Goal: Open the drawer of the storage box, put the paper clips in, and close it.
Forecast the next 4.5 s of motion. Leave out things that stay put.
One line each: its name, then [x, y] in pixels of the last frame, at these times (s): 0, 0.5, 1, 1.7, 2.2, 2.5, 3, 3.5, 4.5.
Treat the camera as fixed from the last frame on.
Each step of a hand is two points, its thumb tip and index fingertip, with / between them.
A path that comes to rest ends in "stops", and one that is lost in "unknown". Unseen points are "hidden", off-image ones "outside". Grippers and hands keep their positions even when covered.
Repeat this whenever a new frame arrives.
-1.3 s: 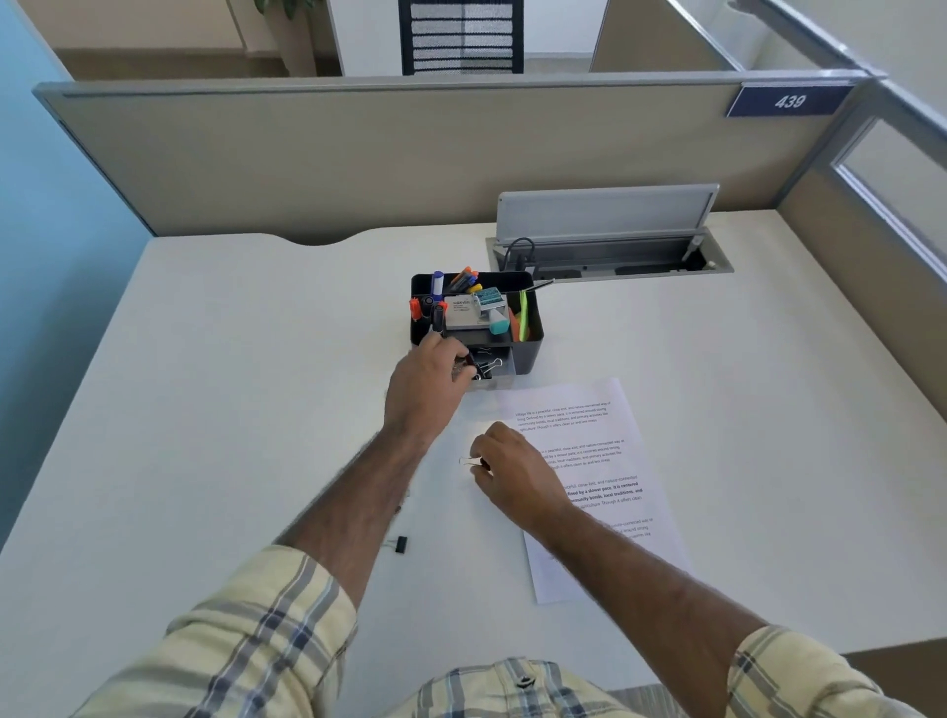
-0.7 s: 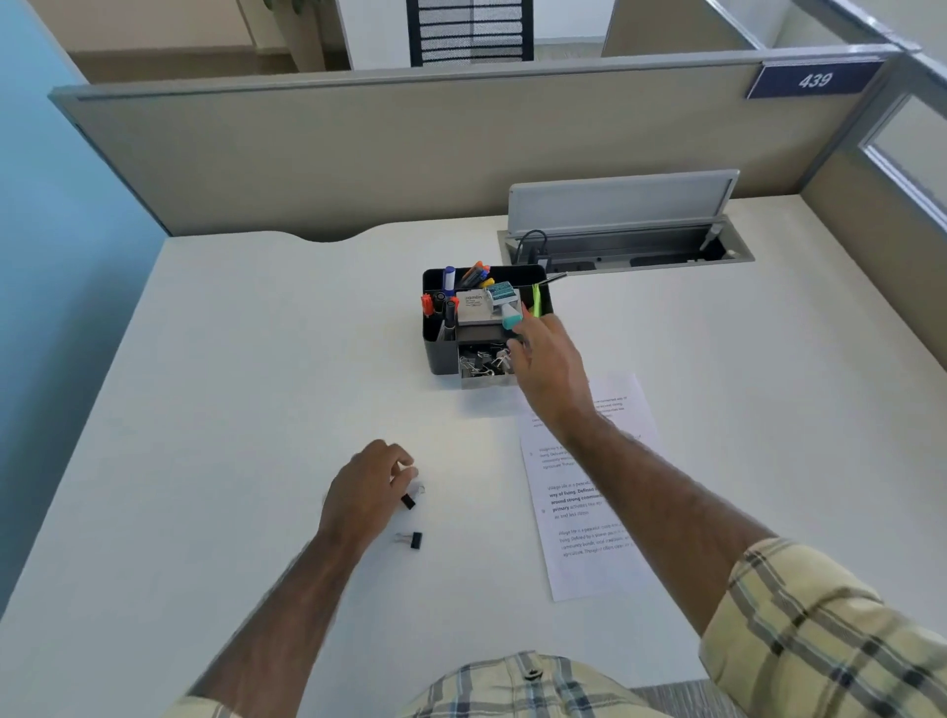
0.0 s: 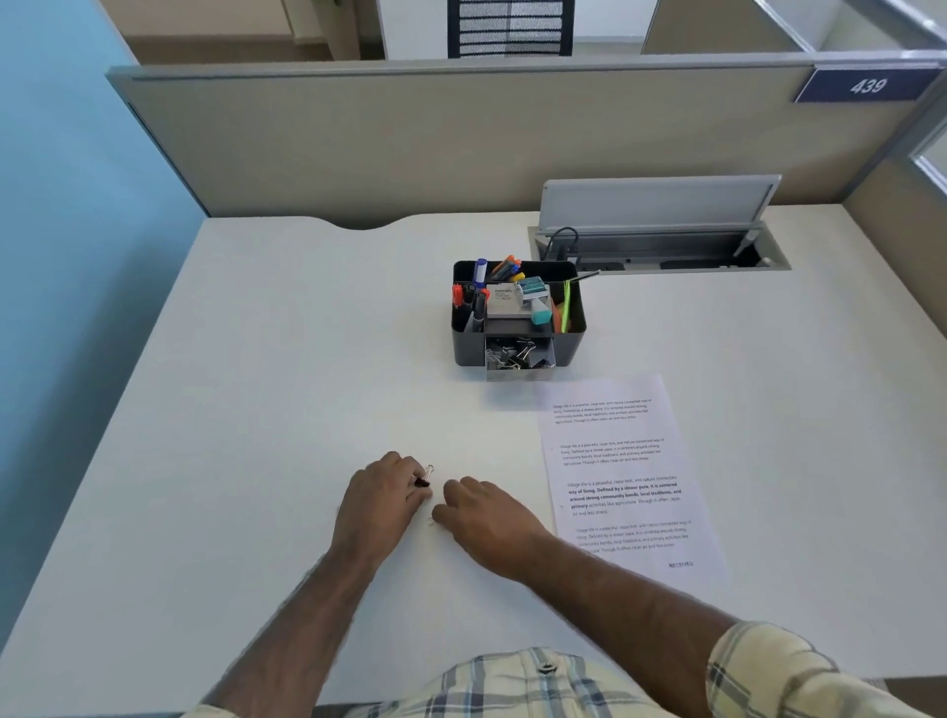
black binder clip: [422, 480] [445, 459] hidden hidden hidden hidden hidden hidden hidden
black binder clip: [451, 519] [463, 514] [499, 489] hidden hidden hidden hidden hidden hidden
left hand: [426, 485]/[419, 478] [447, 463]/[444, 453] [498, 357]/[496, 332] [479, 380]/[483, 382] [484, 378]/[485, 380] [484, 373]/[487, 376] [487, 358]/[488, 365] [483, 355]/[483, 350] [483, 348]/[482, 345]
right hand: [465, 525]/[453, 522] [491, 523]/[481, 521] [515, 484]/[513, 484] [586, 366]/[568, 365] [579, 375]/[562, 361] [567, 363]/[551, 353] [551, 353]/[552, 369] [552, 347]/[554, 354] [547, 339]/[546, 364]

